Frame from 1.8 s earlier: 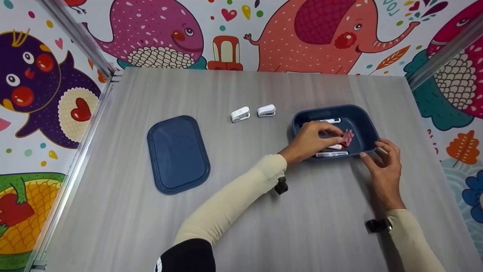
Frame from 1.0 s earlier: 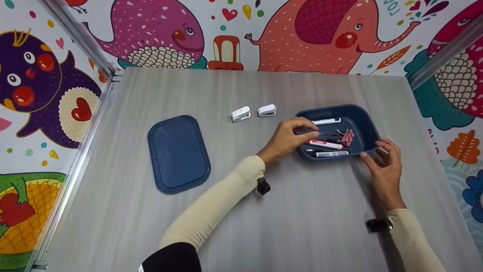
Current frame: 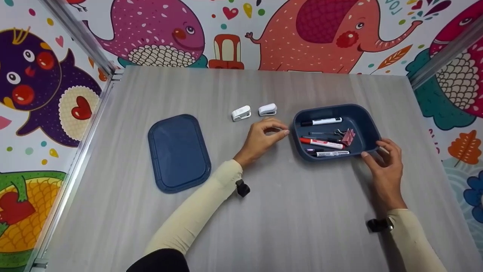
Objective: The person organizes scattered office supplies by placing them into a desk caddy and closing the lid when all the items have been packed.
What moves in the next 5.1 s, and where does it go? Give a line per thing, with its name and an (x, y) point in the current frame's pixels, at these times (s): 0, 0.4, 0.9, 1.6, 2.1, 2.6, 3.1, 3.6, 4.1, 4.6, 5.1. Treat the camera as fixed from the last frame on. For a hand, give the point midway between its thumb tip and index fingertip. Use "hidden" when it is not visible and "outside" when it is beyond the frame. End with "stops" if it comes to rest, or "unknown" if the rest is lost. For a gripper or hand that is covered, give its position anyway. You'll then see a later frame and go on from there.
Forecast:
left hand: (288, 134) (270, 134) (254, 128) (245, 119) (241, 115) (239, 117) (237, 117) (236, 117) (236, 118) (236, 116) (242, 118)

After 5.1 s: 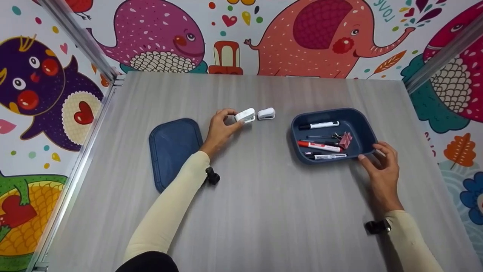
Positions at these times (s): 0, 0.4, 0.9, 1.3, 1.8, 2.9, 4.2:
white mini stapler: (245, 116) (255, 119) (263, 120) (271, 121) (280, 123) (305, 129) (317, 130)
left hand: (241, 122) (250, 125) (258, 126) (266, 127) (276, 128) (299, 133) (312, 135)

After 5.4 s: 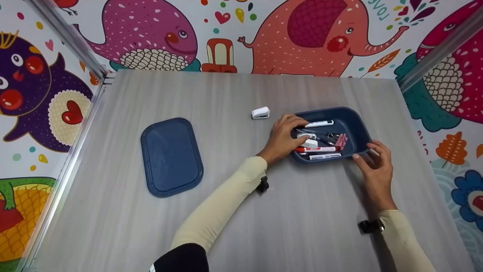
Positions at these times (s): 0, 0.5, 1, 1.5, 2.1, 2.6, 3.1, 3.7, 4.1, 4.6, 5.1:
left hand: (309, 134) (296, 133) (280, 132) (268, 130) (258, 125) (257, 121) (259, 118) (261, 117) (261, 117) (260, 119) (260, 120)

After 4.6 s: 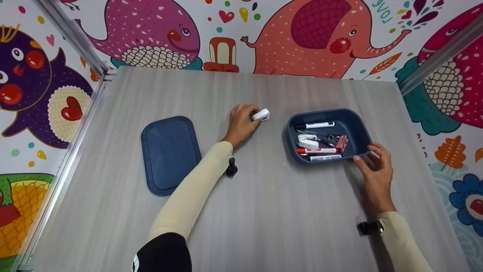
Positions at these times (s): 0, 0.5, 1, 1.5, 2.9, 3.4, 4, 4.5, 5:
white mini stapler: (260, 115) (260, 117) (271, 117) (282, 121) (307, 127) (317, 128) (326, 128) (327, 127) (329, 129)
left hand: (261, 119) (261, 121) (272, 121) (283, 124) (307, 131) (317, 131) (326, 131) (328, 131) (331, 133)

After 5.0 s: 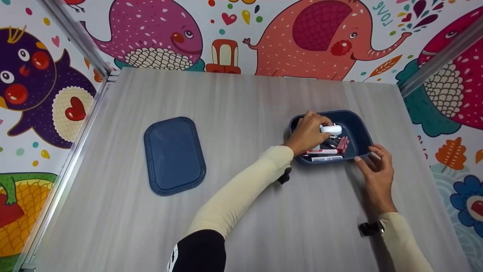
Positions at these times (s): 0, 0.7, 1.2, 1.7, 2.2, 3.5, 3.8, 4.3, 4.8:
left hand: (332, 134) (335, 134) (335, 134) (335, 133) (327, 136) (293, 154) (290, 156) (285, 161) (277, 164)

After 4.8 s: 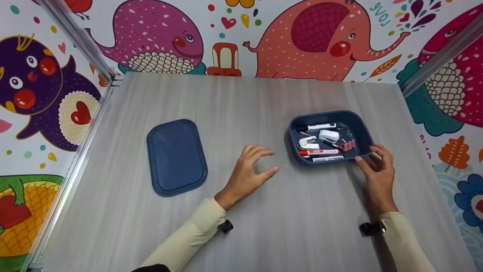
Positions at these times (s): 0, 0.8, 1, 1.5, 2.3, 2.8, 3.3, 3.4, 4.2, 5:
left hand: (277, 164) (255, 168) (246, 169) (228, 172) (204, 173) (188, 177) (176, 181) (174, 183) (168, 189) (167, 191)
right hand: (363, 156) (363, 155) (363, 155) (363, 155) (363, 155) (363, 155) (364, 155) (364, 154) (335, 156) (285, 167)

